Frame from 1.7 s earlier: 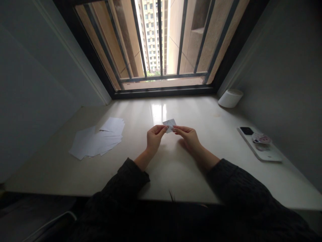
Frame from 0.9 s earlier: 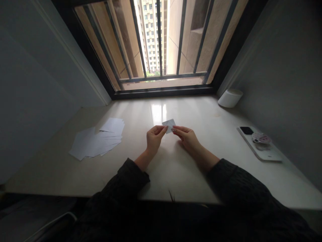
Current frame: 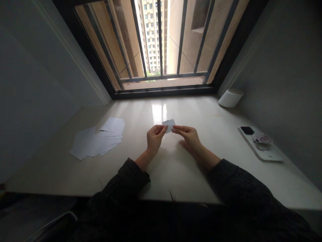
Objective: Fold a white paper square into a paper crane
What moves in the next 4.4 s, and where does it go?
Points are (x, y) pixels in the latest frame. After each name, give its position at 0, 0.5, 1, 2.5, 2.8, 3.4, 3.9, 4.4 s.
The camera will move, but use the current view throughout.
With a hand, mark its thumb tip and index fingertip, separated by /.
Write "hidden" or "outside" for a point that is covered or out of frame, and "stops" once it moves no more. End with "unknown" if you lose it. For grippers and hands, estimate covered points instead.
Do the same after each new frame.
left hand: (167, 128)/(166, 127) (168, 128)/(164, 127) (169, 129)/(161, 124) (172, 132)/(167, 125) (171, 130)/(171, 131) (169, 129)/(168, 132) (173, 133)/(170, 124) (171, 131)/(170, 127)

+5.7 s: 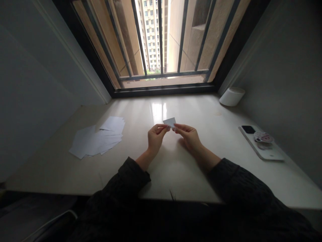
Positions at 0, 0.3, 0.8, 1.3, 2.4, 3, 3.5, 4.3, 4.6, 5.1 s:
folded white origami paper: (170, 123) (169, 123) (169, 124) (169, 125) (170, 126) (170, 133) (171, 126) (173, 125) stops
left hand: (170, 128)/(167, 127) (169, 127)/(167, 127) (168, 127)/(160, 126) (170, 128)/(169, 129) (170, 129)/(167, 125) (167, 127)/(166, 121) stops

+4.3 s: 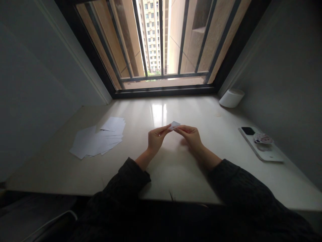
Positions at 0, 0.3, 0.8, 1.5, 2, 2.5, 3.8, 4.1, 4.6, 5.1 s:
left hand: (172, 131)/(170, 124) (171, 130)/(169, 124) (171, 129)/(168, 123) (171, 130)/(169, 124) (174, 131)/(170, 125) (173, 130)/(174, 133) (171, 129)/(172, 132) (173, 131)/(172, 133) (170, 128)/(169, 133) (169, 128)/(171, 131)
right hand: (175, 130)/(175, 128) (175, 130)/(175, 128) (175, 129)/(176, 128) (176, 129)/(180, 128) (177, 129)/(182, 129) (177, 129)/(181, 129) (176, 130)/(182, 130) (176, 130)/(178, 128) (172, 134)/(175, 127) (178, 128)/(181, 126)

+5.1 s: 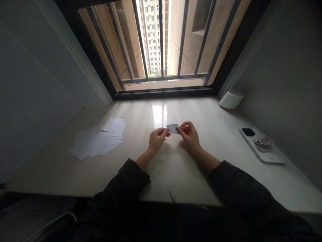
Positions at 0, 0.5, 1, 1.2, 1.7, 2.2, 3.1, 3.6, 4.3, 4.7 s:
folded white origami paper: (172, 128) (171, 128) (171, 125) (171, 126) (169, 129) (174, 135) (169, 133) stops
left hand: (169, 129)/(171, 132) (166, 128)/(169, 132) (168, 128)/(169, 130) (172, 131)/(166, 122) (173, 132)/(170, 124) (177, 138)/(177, 131) (172, 137)/(172, 128) (170, 135)/(171, 127) (171, 135)/(172, 129) (171, 134)/(171, 126)
right hand: (178, 129)/(181, 128) (173, 134)/(174, 125) (175, 131)/(174, 130) (175, 131)/(176, 131) (174, 133)/(174, 132) (179, 134)/(175, 129) (177, 132)/(180, 131) (175, 134)/(176, 128) stops

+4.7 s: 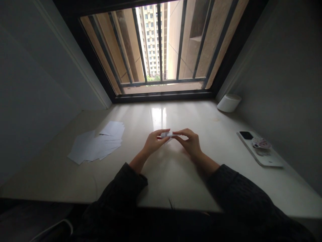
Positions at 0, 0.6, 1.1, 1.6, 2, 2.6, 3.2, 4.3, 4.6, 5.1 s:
left hand: (170, 138)/(170, 129) (169, 135)/(169, 129) (168, 135)/(168, 127) (169, 138)/(169, 127) (170, 137)/(171, 128) (173, 141)/(173, 129) (172, 140)/(174, 137) (171, 135)/(173, 134) stops

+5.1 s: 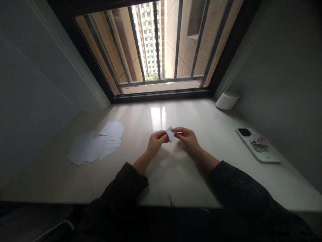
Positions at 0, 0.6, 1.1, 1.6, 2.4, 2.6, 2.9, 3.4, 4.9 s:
left hand: (170, 134)/(171, 133) (168, 135)/(168, 130) (168, 135)/(168, 131) (168, 137)/(168, 133) (170, 135)/(168, 128) (171, 136)/(170, 130) (170, 134)/(170, 133) (168, 132)/(169, 134) (162, 128)/(163, 128)
right hand: (174, 134)/(173, 130) (173, 135)/(173, 131) (173, 137)/(170, 133) (173, 137)/(172, 133) (174, 132)/(173, 130) (174, 132)/(173, 129) (173, 133)/(172, 130) (171, 135)/(169, 131) (170, 136)/(170, 140)

